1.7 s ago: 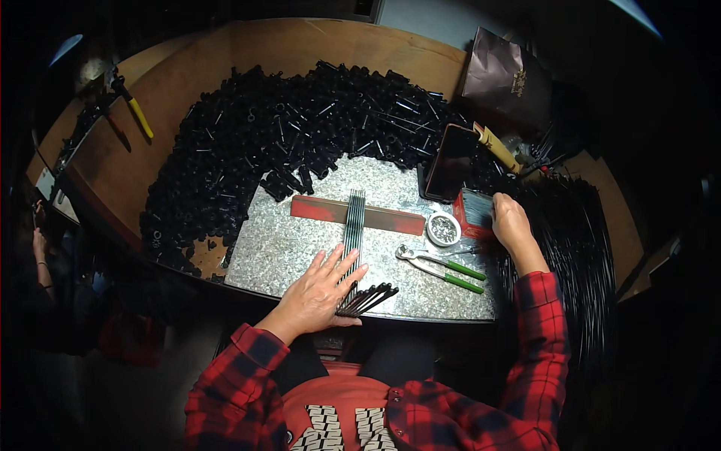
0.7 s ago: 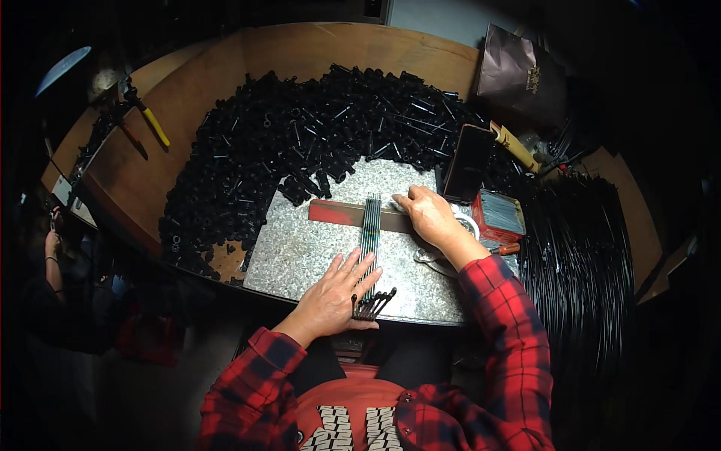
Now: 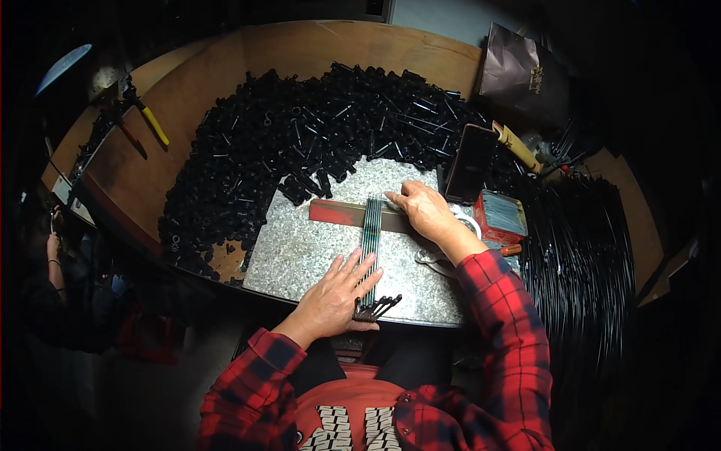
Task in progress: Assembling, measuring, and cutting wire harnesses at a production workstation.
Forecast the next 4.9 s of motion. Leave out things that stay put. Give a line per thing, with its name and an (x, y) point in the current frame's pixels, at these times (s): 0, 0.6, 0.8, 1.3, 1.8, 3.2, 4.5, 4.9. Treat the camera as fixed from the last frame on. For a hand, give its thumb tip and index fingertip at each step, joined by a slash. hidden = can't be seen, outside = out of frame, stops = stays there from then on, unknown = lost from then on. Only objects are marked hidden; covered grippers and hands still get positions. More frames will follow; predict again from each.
bundle of black metal ribs: hidden (370, 253) (371, 253) (370, 251) (369, 259) (370, 306) (565, 267) (298, 239)
right hand: (404, 204)/(391, 194) (398, 203)/(386, 192) (433, 196)/(416, 180) (512, 220)/(514, 218) (520, 210)/(524, 209) (463, 312)/(444, 302) (658, 91)/(620, 47) (435, 261)/(431, 236)

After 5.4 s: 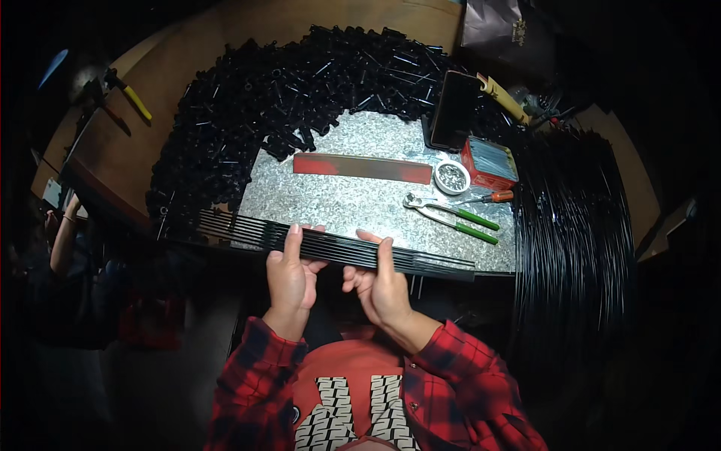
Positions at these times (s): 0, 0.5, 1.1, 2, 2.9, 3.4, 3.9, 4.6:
bundle of black metal ribs: (336, 248) (465, 185) (380, 249) (370, 265) stops
left hand: (293, 227)/(308, 227) (348, 287)/(359, 282) (377, 245)/(370, 181) (306, 128)/(299, 115) (287, 129)/(290, 119) (272, 144)/(278, 133) (289, 148)/(283, 145) (278, 152)/(280, 146)
right hand: (388, 240)/(352, 241) (442, 175)/(426, 197) (344, 294)/(343, 284) (361, 257)/(359, 265) stops

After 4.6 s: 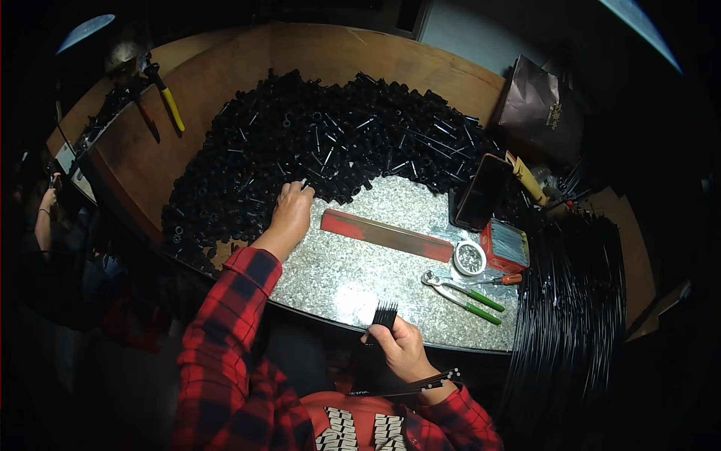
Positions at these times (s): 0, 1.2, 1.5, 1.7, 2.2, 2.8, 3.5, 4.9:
bundle of black metal ribs: (380, 335) (380, 332) (380, 342) (378, 353) (379, 349) (375, 332) (369, 334) (367, 334)
short black plastic hub: hidden (425, 305) (425, 305) (411, 301) (374, 289) (327, 272) (343, 288) (353, 293)
long black plastic sleeve: hidden (359, 263) hidden hidden hidden (308, 282) (314, 292) (324, 294)
thin silver tie wire: hidden hidden (376, 312) (385, 331) (384, 327) hidden hidden (356, 304)
left hand: (306, 200)/(310, 194) (371, 264)/(367, 260) (419, 305)/(437, 294) (440, 326)/(470, 324) (435, 309)/(451, 305) (334, 279)/(338, 259) (343, 285)/(349, 269) (352, 289)/(360, 275)
right hand: (373, 326)/(369, 332) (374, 321)/(367, 327) (376, 332)/(369, 336) (370, 348)/(366, 347) (373, 345)/(369, 346) (373, 322)/(367, 329) (367, 321)/(359, 331) (359, 324)/(352, 325)

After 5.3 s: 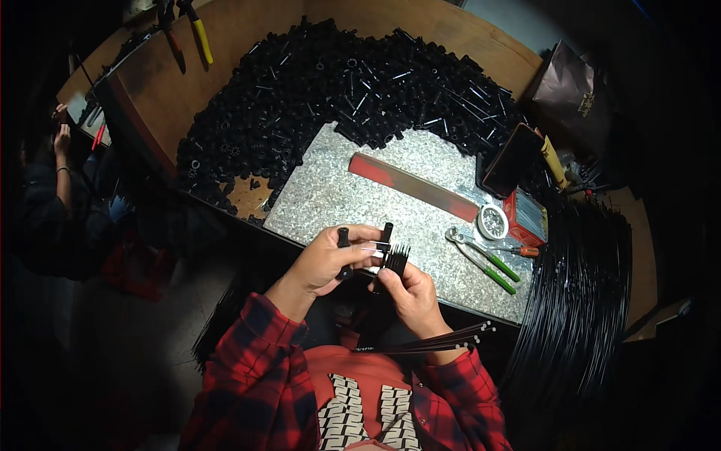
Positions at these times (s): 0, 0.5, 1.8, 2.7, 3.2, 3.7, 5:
bundle of black metal ribs: (388, 284) (384, 287) (377, 302) (380, 294) (374, 287) (365, 278) (372, 283)
long black plastic sleeve: (344, 246) (346, 249) (340, 266) (351, 271) (355, 263) (349, 258) hidden
left hand: (372, 249)/(383, 237) (378, 257)/(381, 240) (362, 251)/(379, 256) (371, 253)/(392, 255) (374, 254)/(393, 252) (366, 246)/(389, 243) (372, 247)/(393, 246)
right hand: (381, 272)/(373, 273) (379, 276)/(372, 270) (375, 278)/(381, 290) (387, 277)/(387, 284) (416, 287)/(422, 289) (387, 159)/(392, 165) (362, 307)/(385, 298)

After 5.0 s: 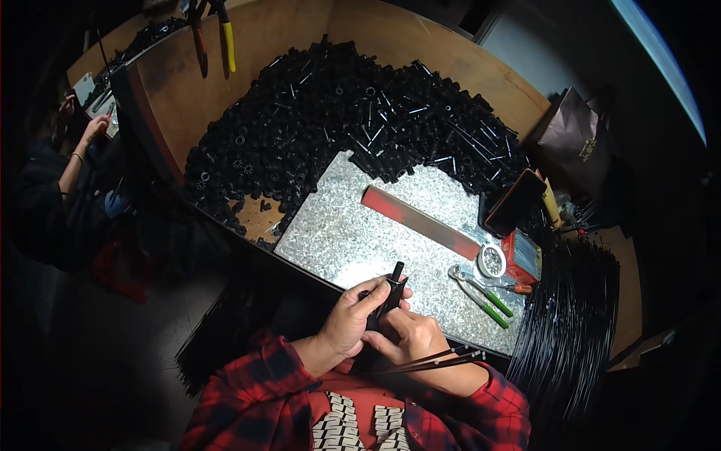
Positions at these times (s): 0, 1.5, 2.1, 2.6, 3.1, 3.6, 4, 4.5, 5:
bundle of black metal ribs: (381, 316) (400, 313) (395, 315) (387, 312) (387, 319) (376, 323) (364, 324) (355, 324) (354, 327)
long black plastic sleeve: hidden (425, 260) (419, 262) (409, 260) (405, 261) (392, 264) (375, 270) (363, 271) (363, 275)
left hand: (383, 282)/(402, 282) (402, 294)/(420, 297) (399, 292)/(416, 300) (392, 285)/(411, 292) (388, 286)/(409, 294) (375, 287)/(397, 277) (369, 299)/(390, 283) (361, 297)/(386, 288) (360, 300)/(383, 280)
right hand: (369, 338)/(392, 331) (415, 274)/(437, 237) (407, 276)/(430, 241) (404, 288)/(425, 237) (399, 296)/(408, 282) (386, 302)/(395, 299) (378, 307)/(371, 318) (371, 307)/(363, 318) (373, 314)/(373, 325)

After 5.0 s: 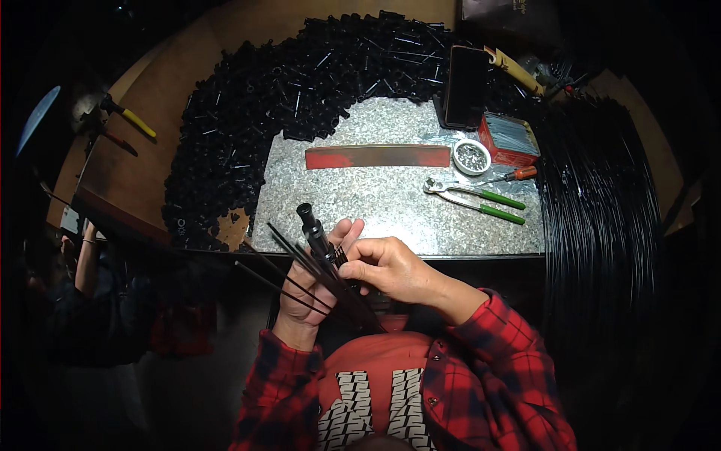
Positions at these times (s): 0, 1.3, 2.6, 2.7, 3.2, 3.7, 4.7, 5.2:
bundle of black metal ribs: (329, 288) (275, 256) (263, 260) (263, 261) (284, 273) (273, 269) (314, 268) (318, 273)
long black plastic sleeve: (314, 235) (288, 231) (247, 236) (248, 239) (247, 246) (251, 254) (309, 263) (319, 271)
green-handled pincers: (474, 198) (474, 198) (474, 198) (474, 198) (474, 198) (471, 201) (392, 266) (399, 317)
thin silver tie wire: hidden (319, 247) (296, 258) (296, 258) hidden hidden hidden hidden
left hand: (319, 259)/(342, 230) (302, 257)/(293, 241) (297, 264)/(283, 249) (298, 263)/(287, 250) (285, 252)/(281, 241) (291, 254)/(291, 253) (364, 295)/(333, 248) (364, 308)/(351, 277)
right hand: (341, 267)/(351, 278) (315, 270)/(334, 269) (302, 275)/(314, 258) (307, 272)/(314, 254) (453, 218)/(466, 200) (469, 213)/(483, 206) (427, 261)/(442, 252) (418, 353)/(411, 333)

